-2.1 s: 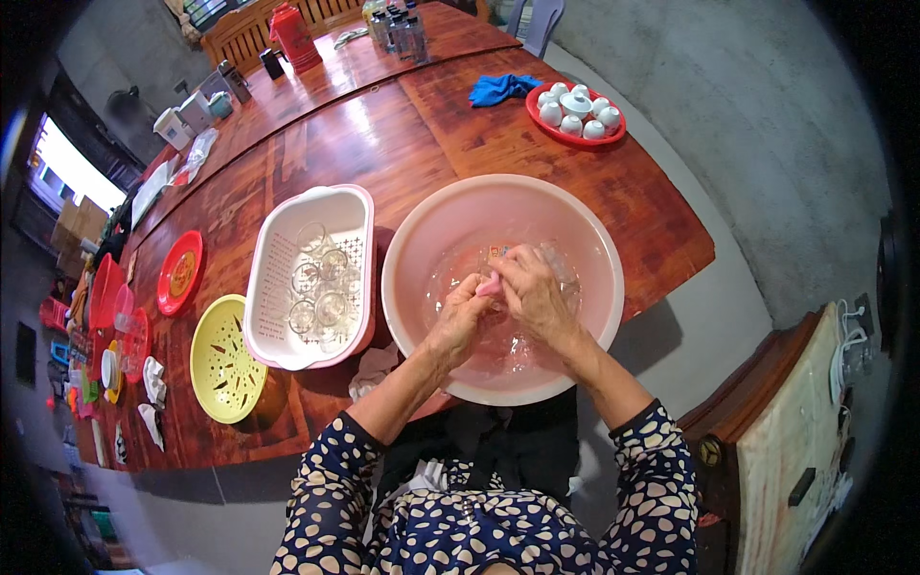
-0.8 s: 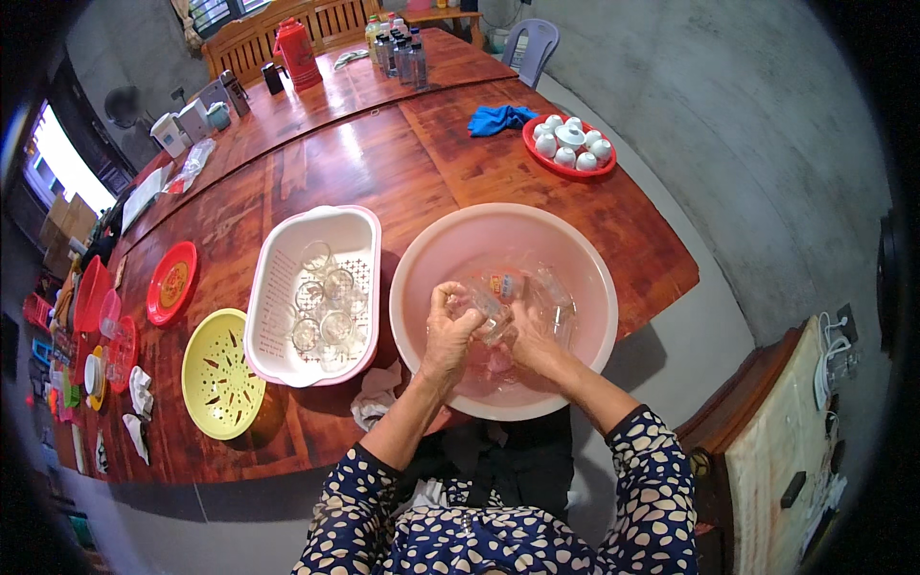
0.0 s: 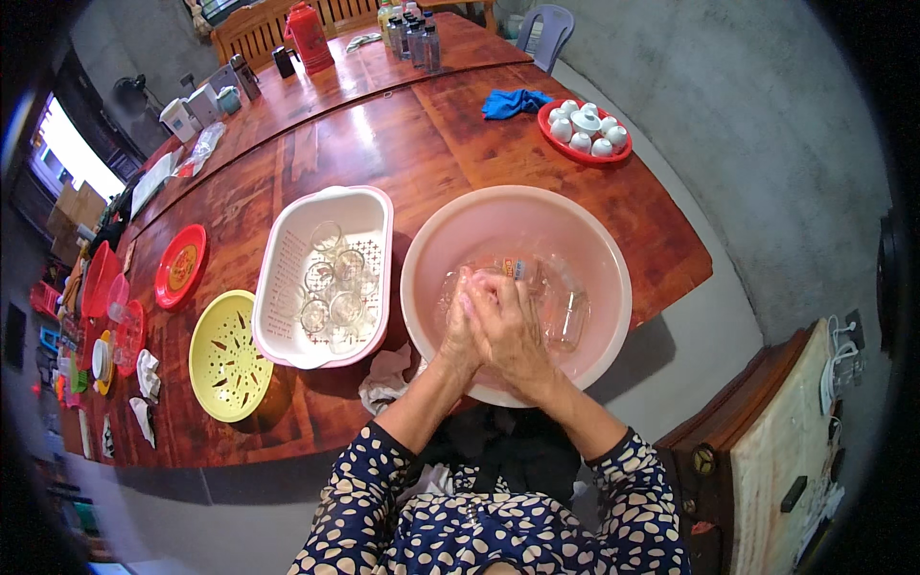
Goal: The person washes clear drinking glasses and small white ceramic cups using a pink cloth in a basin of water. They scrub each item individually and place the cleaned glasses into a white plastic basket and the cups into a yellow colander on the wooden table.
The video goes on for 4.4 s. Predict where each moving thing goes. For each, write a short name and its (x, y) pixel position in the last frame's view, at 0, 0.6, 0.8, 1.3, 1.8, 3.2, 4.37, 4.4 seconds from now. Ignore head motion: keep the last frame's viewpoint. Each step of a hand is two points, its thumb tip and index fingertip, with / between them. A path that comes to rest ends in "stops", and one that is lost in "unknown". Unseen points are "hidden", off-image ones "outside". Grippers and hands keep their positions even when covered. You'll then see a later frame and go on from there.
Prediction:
pink cloth: (469, 287) (488, 291) (488, 300) (477, 305) (467, 312) (522, 299) (538, 305) (538, 295)
clear drinking glass with printed logo: (487, 293) (479, 291) (477, 298) (468, 297) hidden (509, 308) (519, 312) (516, 313)
left hand: (466, 275)/(497, 281) (458, 265)/(497, 269) (450, 268)/(494, 274) (436, 261)/(466, 268) (456, 266)/(497, 274) (533, 319)/(508, 287) (536, 328)/(515, 293) (535, 325)/(515, 291)
right hand: (485, 306)/(481, 285) (503, 318)/(499, 293) (505, 328)/(498, 311) (505, 342)/(504, 341) (480, 315)/(471, 304) (530, 293)/(526, 294) (542, 292)/(534, 295) (546, 282)/(536, 287)

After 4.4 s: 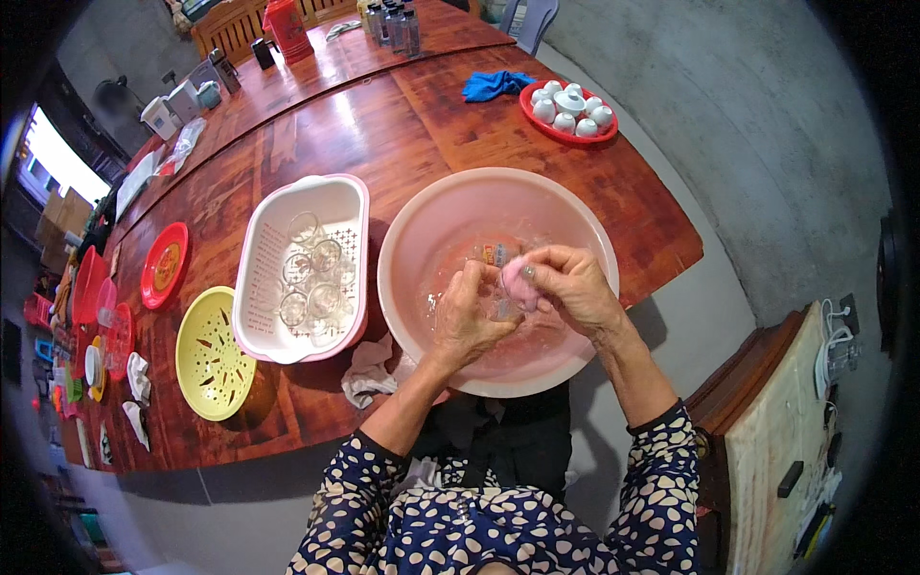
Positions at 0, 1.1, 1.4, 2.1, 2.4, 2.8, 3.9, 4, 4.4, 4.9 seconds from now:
pink cloth: (519, 280) (474, 289) (451, 262) (480, 286) (479, 288) (495, 308) (510, 274) (509, 280) (503, 304) (497, 334)
clear drinking glass with printed logo: (499, 299) (466, 282) (462, 281) (451, 278) (457, 274) (461, 270) (492, 277) (501, 273) (501, 288) (335, 204)
left hand: (519, 312)/(496, 277) (441, 252)/(473, 262) (443, 256)/(483, 252) (428, 252)/(471, 261) (431, 259)/(491, 267) (429, 243)/(472, 257) (516, 278)/(478, 250) (519, 288)/(481, 244) (510, 312)/(506, 257) (365, 212)/(335, 178)
right hand: (527, 267)/(517, 272) (484, 310)/(473, 289) (461, 276)/(458, 241) (478, 309)/(486, 271) (487, 310)/(486, 285) (504, 325)/(499, 316) (511, 276)/(499, 282) (509, 298)/(495, 301) (513, 329)/(505, 327) (499, 331)/(500, 327)

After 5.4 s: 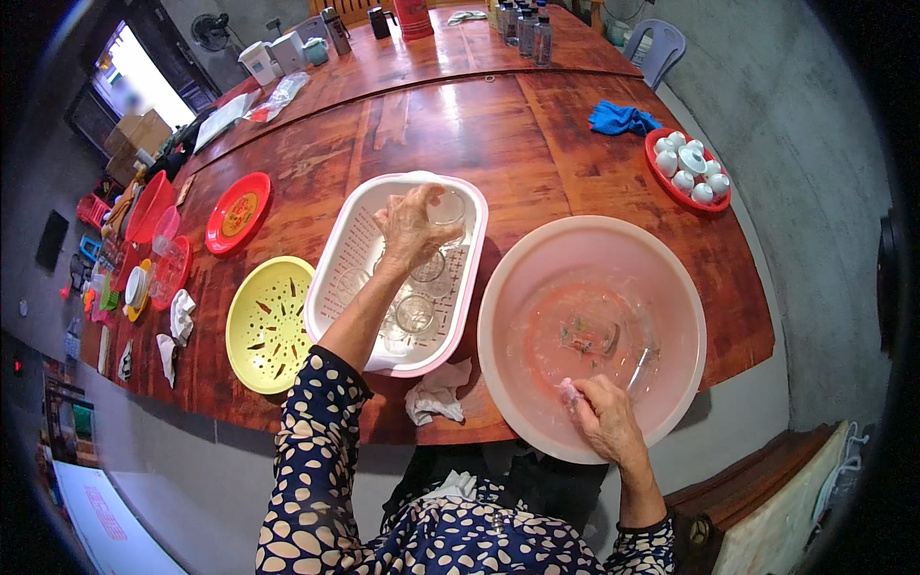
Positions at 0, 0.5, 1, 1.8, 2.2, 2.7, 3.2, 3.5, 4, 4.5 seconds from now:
pink cloth: (569, 391) (568, 390) (579, 376) (598, 349) (571, 312) (556, 335) (587, 311) (573, 323) (580, 317) (547, 334)
clear drinking glass with printed logo: (444, 213) (440, 234) stops
clear drinking glass with printed logo: (589, 338) (589, 338) (595, 332) (572, 311) (571, 327) (571, 315) (566, 324) (572, 333) (556, 324) (554, 320)
left hand: (461, 233)/(444, 196) (460, 250)/(437, 205) (576, 346)/(591, 309) (569, 287)/(583, 302) (563, 299)/(587, 307) (551, 301)/(585, 308) (556, 297)/(573, 301) (558, 301)/(587, 312) (534, 292)/(564, 295) (540, 296)/(570, 301)
right hand: (576, 395)/(575, 385) (571, 396)/(572, 388) (562, 395)/(568, 384) (601, 362)/(604, 342) (581, 316)/(580, 302) (566, 350)/(563, 325) (594, 321)/(593, 302) (588, 340)/(589, 315) (569, 345)/(579, 336) (564, 346)/(562, 321)

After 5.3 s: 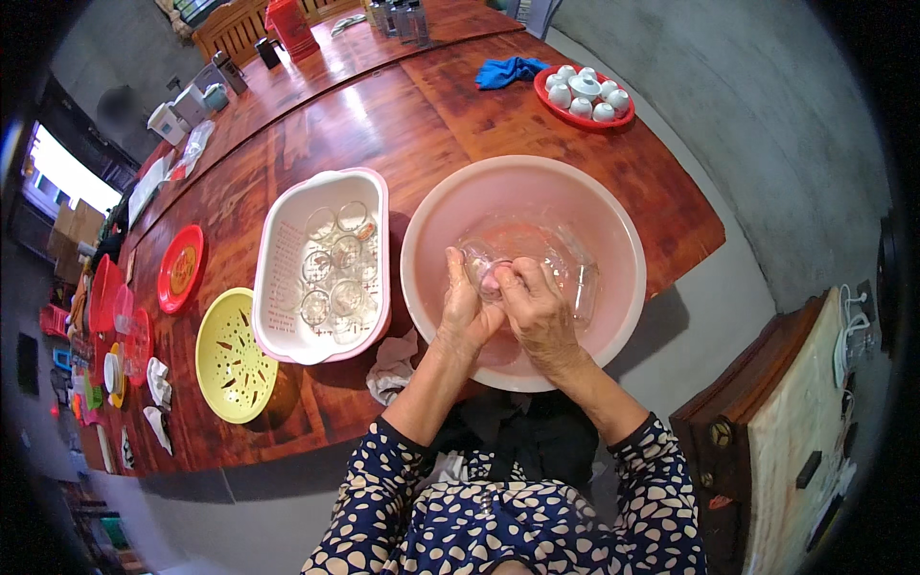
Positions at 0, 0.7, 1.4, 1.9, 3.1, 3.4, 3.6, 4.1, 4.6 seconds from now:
pink cloth: (494, 277) (494, 287) (506, 282) (535, 254) (523, 249) (509, 306) (485, 281) (526, 248) (511, 273)
clear drinking glass with printed logo: (482, 273) (481, 269) (494, 272) (480, 262) (492, 256) (483, 264) (493, 258) (518, 280) (497, 273)
left hand: (450, 249)/(495, 248) (474, 245)/(479, 245) (482, 248)/(482, 244) (463, 247)/(464, 244) (463, 244)/(482, 242) (467, 251)/(465, 252) (474, 256)/(474, 256) (494, 253)/(490, 251) (465, 244)/(478, 247)
right hand: (509, 297)/(503, 272) (512, 296)/(504, 286) (528, 290)/(522, 280) (542, 241)/(532, 244) (527, 244)/(530, 247) (514, 305)/(505, 296) (495, 286)/(488, 268) (534, 235)/(529, 237) (527, 282)/(523, 278)

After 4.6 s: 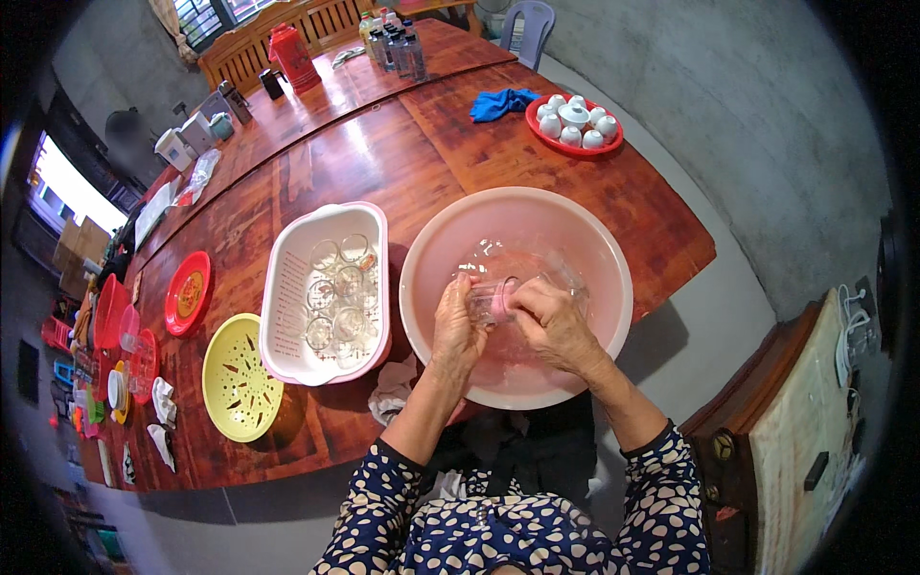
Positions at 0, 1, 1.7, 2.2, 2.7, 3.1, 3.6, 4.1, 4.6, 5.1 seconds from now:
pink cloth: (502, 299) (484, 315) (533, 284) (527, 291) (530, 335) (543, 329) (535, 338) (536, 337) (536, 338) (528, 341)
clear drinking glass with printed logo: (490, 300) (481, 289) (500, 283) (504, 283) (505, 296) (487, 293) (351, 283) (282, 266) (301, 270) (297, 268)
left hand: (460, 273)/(471, 276) (461, 286)/(478, 291) (493, 288)/(482, 269) (497, 283)/(501, 271) (516, 311)/(497, 273) (518, 325)/(514, 285) (388, 305)/(350, 252) (301, 278)/(274, 249) (316, 284)/(292, 260) (306, 270)/(285, 248)
right hand: (517, 308)/(513, 304) (489, 321)/(493, 311) (538, 263)/(531, 265) (529, 283)/(525, 283) (534, 329)/(536, 324) (545, 333)/(541, 324) (541, 331)/(541, 326) (545, 333)/(544, 328) (544, 335)/(545, 329) (529, 338)/(535, 331)

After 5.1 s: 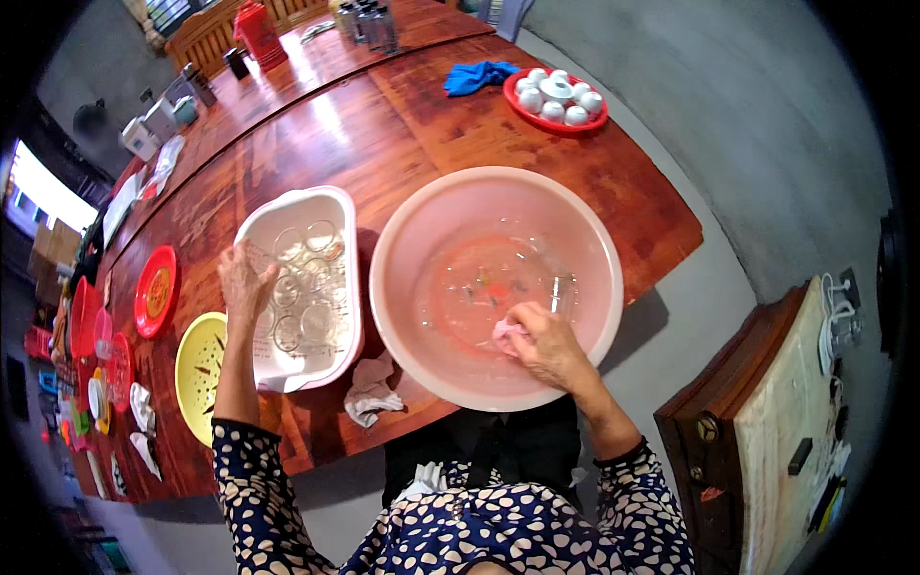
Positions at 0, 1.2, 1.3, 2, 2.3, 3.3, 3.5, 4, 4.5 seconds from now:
pink cloth: (507, 335) (527, 295) (517, 292) (455, 306) (473, 248) (472, 305) (462, 288) (495, 300) (480, 295)
clear drinking glass: hidden (465, 301) (463, 297) (465, 273) (478, 291) (472, 280) (473, 299) (495, 280) (495, 275)
left hand: (269, 264)/(246, 241) (471, 282)/(467, 285) (466, 281)/(468, 284) (434, 263)/(470, 263) (442, 258)/(484, 258) (437, 258)/(476, 262) (444, 260)/(487, 260) (510, 316)/(490, 259) (504, 310)/(471, 261)
right hand: (508, 332)/(514, 324) (535, 286)/(537, 280) (527, 281)/(528, 276) (472, 315)/(465, 299) (486, 248)/(488, 243) (482, 310)/(480, 296) (476, 274)/(472, 262) (509, 304)/(505, 291) (501, 294)/(491, 285)

